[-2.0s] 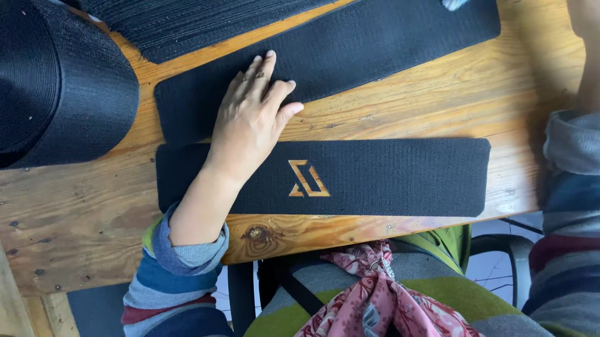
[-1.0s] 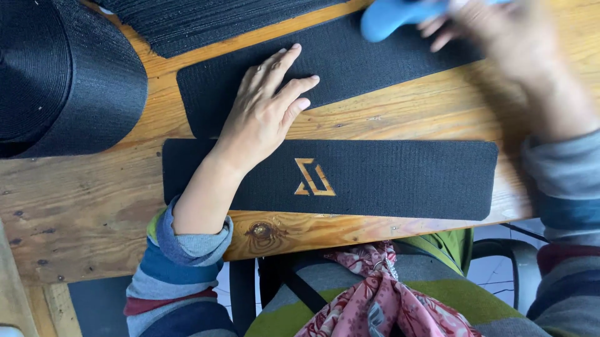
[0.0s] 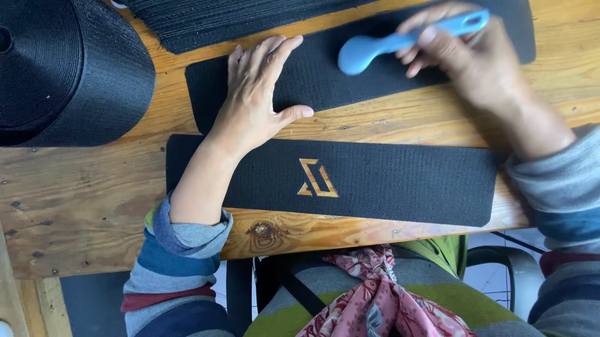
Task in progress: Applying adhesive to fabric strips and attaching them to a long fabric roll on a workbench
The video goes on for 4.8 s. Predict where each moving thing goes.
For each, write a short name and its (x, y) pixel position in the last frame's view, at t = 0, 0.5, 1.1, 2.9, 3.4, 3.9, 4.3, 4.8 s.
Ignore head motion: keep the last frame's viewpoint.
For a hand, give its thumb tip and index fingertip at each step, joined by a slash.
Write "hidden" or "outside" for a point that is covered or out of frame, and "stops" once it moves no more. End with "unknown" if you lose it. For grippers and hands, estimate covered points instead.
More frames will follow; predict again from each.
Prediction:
plain black fabric strip: (361, 62) (369, 81) (369, 79) (343, 67) (334, 64) (334, 65) (338, 50) (329, 56)
blue plastic brush: (411, 40) (388, 47) (387, 31) hidden hidden hidden (577, 30) (577, 30)
left hand: (311, 112)/(298, 42) (322, 127)/(307, 40) (322, 127)/(307, 39) (279, 87)/(259, 31) (253, 75)/(253, 36) (297, 120)/(282, 69) (289, 98)/(279, 75) (301, 107)/(304, 70)
right hand: (423, 32)/(404, 31) (399, 47)/(384, 48) (399, 42)/(385, 29) unknown

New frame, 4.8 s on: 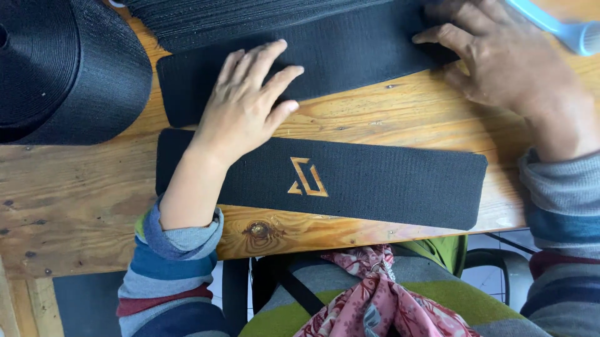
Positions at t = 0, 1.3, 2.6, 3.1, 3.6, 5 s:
plain black fabric strip: (323, 54) (331, 57) (331, 62) (331, 54) (332, 53) (371, 52)
left hand: (296, 104)/(299, 68) (291, 85)/(264, 83) (291, 87)/(268, 63) (282, 78)/(254, 62) (282, 79)/(256, 65) (283, 86)/(262, 58)
right hand: (447, 74)/(420, 38) (441, 58)/(437, 49) (439, 52)/(451, 25) unknown

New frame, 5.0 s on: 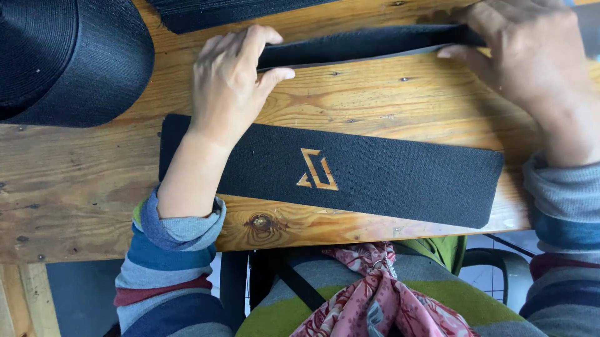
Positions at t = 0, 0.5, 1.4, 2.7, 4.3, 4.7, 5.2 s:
plain black fabric strip: (384, 42) (385, 35) (384, 58) (354, 39) (353, 31) (356, 28) (363, 24)
left hand: (291, 74)/(271, 44) (272, 62)/(251, 52) (282, 88)/(270, 60) (272, 65)/(256, 38) (243, 61)/(220, 36) (257, 66)/(236, 39) (250, 54)/(242, 34)
right hand: (441, 53)/(468, 20) (465, 29)/(487, 21) (413, 59)/(437, 45) (485, 30)/(511, 24) (485, 31)/outside (508, 18)/(548, 22) unknown

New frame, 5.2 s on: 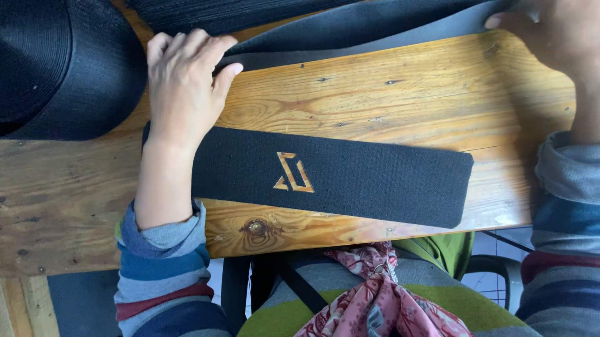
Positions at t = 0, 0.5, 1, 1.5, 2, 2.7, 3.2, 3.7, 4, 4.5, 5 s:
plain black fabric strip: (347, 32) (361, 47) (351, 53) (350, 47) (344, 44) (343, 46) (347, 36) (347, 34) (348, 44) (347, 59) (343, 44)
left hand: (240, 64)/(232, 46) (245, 78)/(233, 60) (271, 80)/(251, 66) (271, 70)/(257, 50) (260, 70)/(232, 52) (249, 64)/(225, 62) (241, 85)/(220, 26) (243, 79)/(216, 39) (249, 85)/(226, 35) (248, 84)/(228, 63) (250, 72)/(225, 48)

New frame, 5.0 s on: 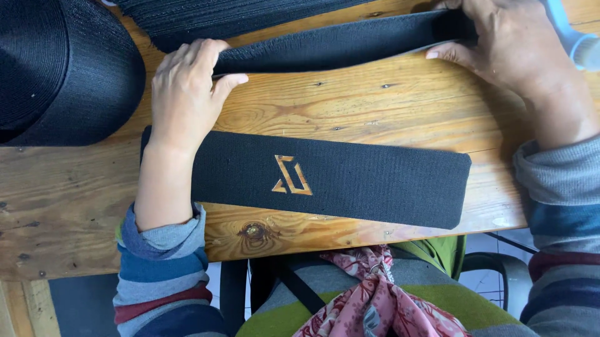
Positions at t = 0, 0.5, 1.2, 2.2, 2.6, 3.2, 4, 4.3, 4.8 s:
plain black fabric strip: (339, 47) (340, 45) (327, 43) (336, 47) (332, 55) (335, 54) (342, 55) (353, 61) (350, 59)
white plastic film roll: hidden hidden hidden hidden hidden outside (584, 183) stops
left hand: (248, 76)/(222, 53) (233, 75)/(209, 47) (237, 104)/(228, 86) (234, 109)/(229, 90) (238, 123)/(228, 95) (231, 114)/(235, 98) (245, 123)/(239, 100) (251, 127)/(246, 103) (249, 123)/(247, 103)
right hand: (431, 53)/(446, 10) (441, 62)/outside (446, 70)/(441, 44) outside unknown

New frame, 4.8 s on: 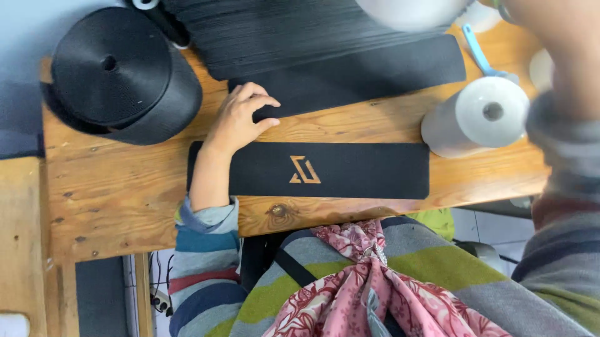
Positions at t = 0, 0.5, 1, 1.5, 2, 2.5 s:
white plastic film roll: (412, 9) (497, 68) (286, 119) (165, 108) (200, 124) (203, 113)
left hand: (276, 122)/(277, 106) (283, 121)/(281, 92) (307, 182)/(241, 114) (218, 151)/(112, 121) (230, 154)/(170, 130) (241, 136)/(194, 106)
right hand: (567, 30)/(555, 21) (483, 127)/(537, 59) (333, 166)/(317, 75) (364, 183)/(335, 160) (376, 181)/(353, 162) (469, 57)/(458, 61)

